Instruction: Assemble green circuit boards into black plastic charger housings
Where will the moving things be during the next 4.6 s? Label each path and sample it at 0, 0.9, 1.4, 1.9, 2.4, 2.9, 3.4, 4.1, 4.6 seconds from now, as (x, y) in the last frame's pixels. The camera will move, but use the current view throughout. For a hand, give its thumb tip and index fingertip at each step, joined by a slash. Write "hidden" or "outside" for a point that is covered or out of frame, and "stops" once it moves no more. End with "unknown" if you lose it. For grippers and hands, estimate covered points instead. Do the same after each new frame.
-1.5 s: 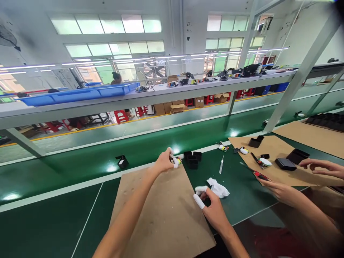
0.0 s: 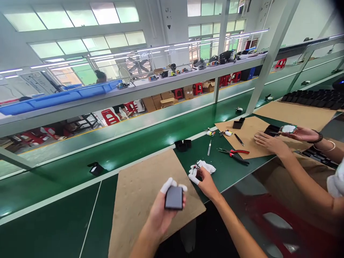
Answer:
green circuit board with plug cap: (196, 171) outside outside outside outside outside outside outside (156, 250)
right hand: (189, 174)/(191, 169) outside/(177, 232) outside/(169, 245) outside outside/(154, 257) outside/(152, 256) outside/(153, 254) outside/(157, 235) outside/(161, 237)

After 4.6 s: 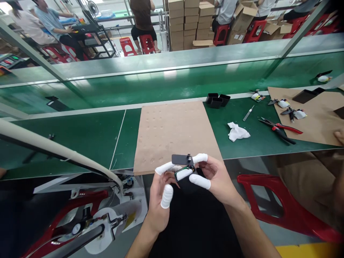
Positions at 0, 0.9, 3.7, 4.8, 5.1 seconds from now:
black plastic charger housing: (187, 181) (170, 167) hidden (148, 146) (153, 145)
right hand: (187, 181)/(189, 166) (225, 132)/(221, 133) unknown

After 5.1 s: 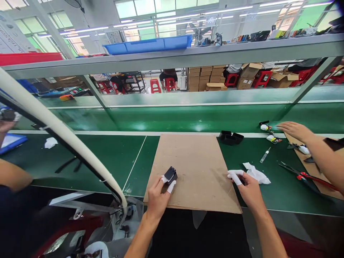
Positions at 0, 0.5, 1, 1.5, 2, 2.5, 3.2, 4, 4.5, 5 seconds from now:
black plastic charger housing: (170, 176) (168, 174) (167, 176) (171, 176) (169, 175) (160, 180) (159, 173) (161, 169) (165, 126) (154, 125)
left hand: (172, 181)/(171, 180) (169, 181)/(168, 178) (169, 183)/(170, 179) (171, 183)/(172, 181) (170, 183)/(171, 179) (152, 186)/(153, 175) (159, 179)/(156, 173) (165, 181)/(163, 176) (175, 128)/(169, 125) (201, 123)/(196, 119)
right hand: (230, 174)/(228, 173) (230, 174)/(228, 173) (231, 173)/(228, 171) (231, 174)/(229, 172) (232, 174)/(230, 172) (234, 175)/(232, 174) (233, 174)/(232, 174) (235, 170)/(231, 175) (236, 164)/(232, 170) (233, 162)/(232, 169)

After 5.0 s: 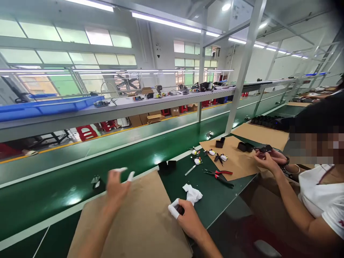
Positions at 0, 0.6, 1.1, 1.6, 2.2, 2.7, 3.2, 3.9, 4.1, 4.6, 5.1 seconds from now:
black plastic charger housing: (167, 169) (158, 184) (146, 249) outside outside outside outside outside outside outside outside
green circuit board with plug cap: (197, 161) (197, 161) (195, 158) (166, 230) outside outside outside outside outside outside outside
left hand: (132, 175)/(125, 172) (163, 181)/(160, 187) unknown
right hand: (169, 206)/(171, 214) (189, 177)/(188, 177) (192, 155)/(194, 154) (160, 253)/(155, 226) outside outside unknown

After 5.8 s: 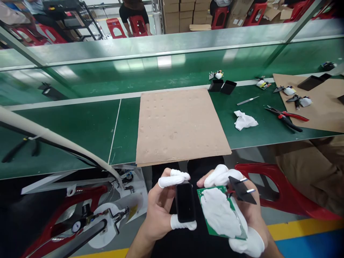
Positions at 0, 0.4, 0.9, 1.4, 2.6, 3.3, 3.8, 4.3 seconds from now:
black plastic charger housing: (185, 202) (183, 201) (178, 211) (178, 201) (176, 198) (175, 198) (178, 197) (179, 197)
green circuit board with plug cap: (220, 211) (222, 216) (199, 228) (182, 219) (177, 214) (179, 208) (181, 211) (185, 207)
left hand: (197, 234)/(183, 181) (166, 189)/(186, 191) (168, 166)/(185, 195) (168, 165)/(179, 191) (168, 165)/(177, 189) (172, 166)/(179, 189) stops
right hand: (239, 251)/(214, 187) (237, 253)/(213, 192) (201, 243)/(196, 208) (189, 240)/(181, 201) (185, 224)/(173, 203) (184, 218)/(175, 193) (185, 227)/(182, 201) (190, 218)/(184, 194)

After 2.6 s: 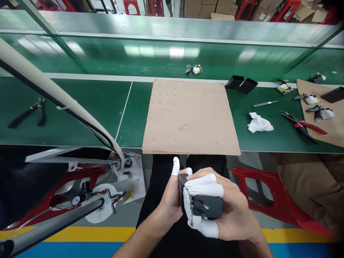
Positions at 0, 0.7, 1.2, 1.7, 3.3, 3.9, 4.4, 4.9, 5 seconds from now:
black plastic charger housing: (183, 189) (182, 188) (184, 189) (185, 189) (190, 187) (194, 181) (198, 175) (199, 178) (202, 176)
green circuit board with plug cap: (189, 205) (189, 199) (193, 202) (197, 200) (193, 189) hidden hidden hidden hidden
left hand: (178, 155)/(183, 180) (181, 156)/(186, 180) (180, 157)/(186, 178) (181, 158)/(186, 181) (178, 161)/(195, 181) (185, 173)/(194, 169) (183, 169)/(186, 167) (185, 175)/(191, 171) (186, 170)/(188, 165)
right hand: (194, 216)/(189, 194) (192, 210)/(189, 184) (194, 218)/(198, 193) (199, 211)/(200, 186) (191, 204)/(202, 161) (192, 200)/(205, 154) (198, 189)/(215, 154) (195, 189)/(218, 156) (200, 190)/(226, 155)

